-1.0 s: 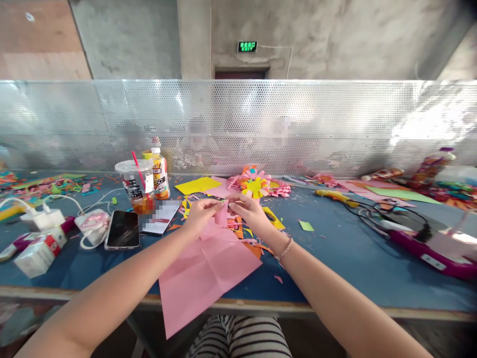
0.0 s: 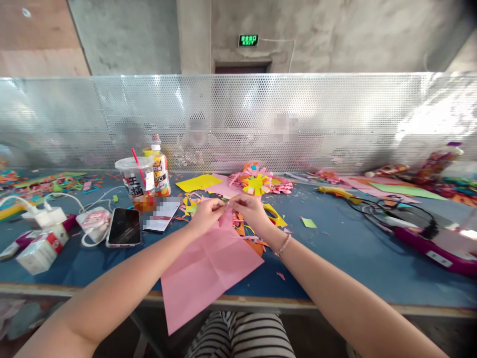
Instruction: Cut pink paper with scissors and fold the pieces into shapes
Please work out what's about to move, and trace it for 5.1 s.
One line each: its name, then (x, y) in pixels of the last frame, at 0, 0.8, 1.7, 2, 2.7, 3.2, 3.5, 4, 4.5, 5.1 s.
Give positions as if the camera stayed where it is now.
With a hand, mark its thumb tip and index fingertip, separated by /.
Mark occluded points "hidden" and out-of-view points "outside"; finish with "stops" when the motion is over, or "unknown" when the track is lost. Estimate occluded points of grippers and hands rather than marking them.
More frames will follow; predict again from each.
small folded pink paper piece: (226, 214) (228, 201) (228, 202) (229, 205) (229, 205) (231, 205) (232, 206) (231, 206) stops
left hand: (228, 206)/(229, 210) (221, 195)/(222, 202) (226, 202)/(223, 201) (226, 203)/(226, 204) (225, 204)/(223, 200) (227, 204)/(225, 202) (228, 203)/(226, 201) (227, 202)/(226, 199) (225, 201)/(223, 199) (224, 200)/(221, 199)
right hand: (230, 202)/(229, 206) (233, 199)/(230, 201) (241, 201)/(229, 194) (240, 204)/(227, 200) (231, 204)/(227, 199) (232, 203)/(227, 199) (237, 206)/(228, 201) (237, 204)/(227, 201) (234, 204)/(224, 199) (233, 202)/(228, 199)

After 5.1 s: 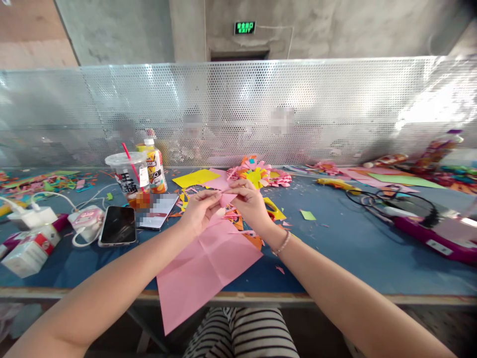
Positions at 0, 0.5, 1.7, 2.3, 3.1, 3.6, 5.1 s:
left hand: (221, 195)/(218, 194) (217, 193)/(217, 193) (221, 198)/(220, 201) (224, 199)/(224, 201) (220, 198)/(216, 209) (216, 194)/(215, 202) (218, 199)/(218, 198)
right hand: (230, 197)/(225, 194) (232, 195)/(228, 185) (226, 199)/(227, 200) (228, 197)/(228, 202) (225, 199)/(224, 205) (226, 200)/(220, 198) (229, 200)/(221, 200)

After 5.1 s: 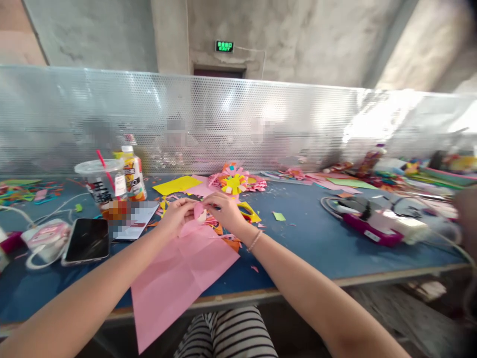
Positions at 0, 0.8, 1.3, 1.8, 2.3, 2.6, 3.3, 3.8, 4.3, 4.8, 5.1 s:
left hand: (198, 205)/(198, 203) (198, 205)/(196, 203) (197, 205)/(198, 203) (197, 205)/(199, 203) (197, 201)/(197, 201) (200, 204)/(201, 204) (202, 209)/(204, 209) (200, 203)/(203, 205) (200, 205)/(203, 206) (202, 206)/(203, 211) (204, 212)/(202, 215)
right hand: (208, 205)/(200, 206) (207, 208)/(200, 206) (206, 209)/(198, 209) (208, 210)/(198, 211) (210, 204)/(204, 199) (203, 208)/(207, 213) (204, 211)/(206, 212) (206, 208)/(210, 211) (205, 208)/(208, 212) stops

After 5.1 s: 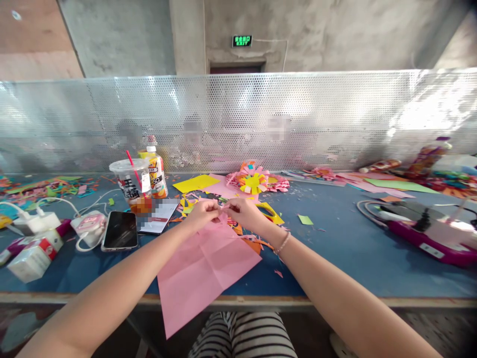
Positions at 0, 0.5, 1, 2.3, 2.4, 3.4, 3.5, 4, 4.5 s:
small folded pink paper piece: (223, 213) (219, 204) (219, 200) (218, 199) (219, 199) (223, 198) (222, 199) (224, 201) (224, 203)
left hand: (225, 211)/(222, 215) (220, 202)/(217, 205) (219, 203)/(217, 200) (220, 201)/(217, 200) (220, 202)/(217, 200) (223, 204)/(221, 201) (223, 204)/(221, 202) (224, 205)/(222, 204) (227, 207)/(223, 217)
right hand: (227, 209)/(227, 215) (226, 209)/(220, 198) (226, 209)/(216, 203) (228, 204)/(221, 206) (227, 204)/(221, 206) (227, 199)/(229, 201) (227, 199)/(229, 200) (226, 200)/(228, 204) (226, 201)/(230, 206)

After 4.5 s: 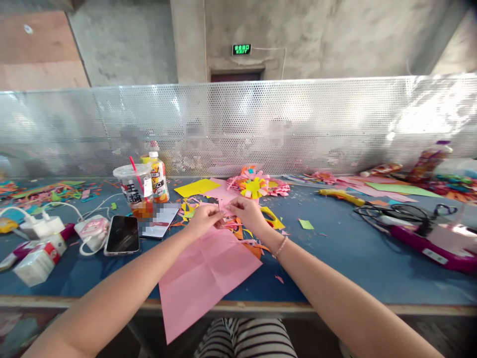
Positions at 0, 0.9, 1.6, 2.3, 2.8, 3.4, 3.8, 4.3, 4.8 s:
left hand: (227, 212)/(224, 221) (222, 209)/(222, 208) (221, 207)/(219, 204) (223, 210)/(222, 207) stops

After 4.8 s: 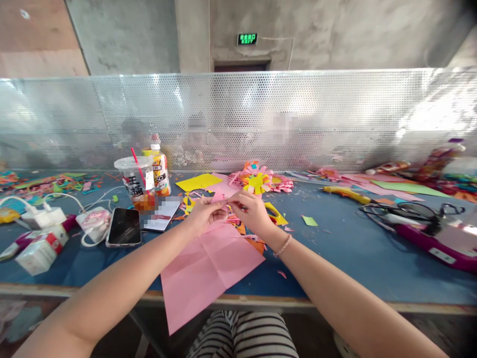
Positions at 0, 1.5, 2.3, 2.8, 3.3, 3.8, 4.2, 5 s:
right hand: (233, 203)/(227, 205) (235, 212)/(223, 206) (234, 203)/(230, 207) (231, 201)/(233, 212) (228, 202)/(233, 214) (231, 205)/(235, 211) (231, 206)/(235, 214) (251, 209)/(258, 213)

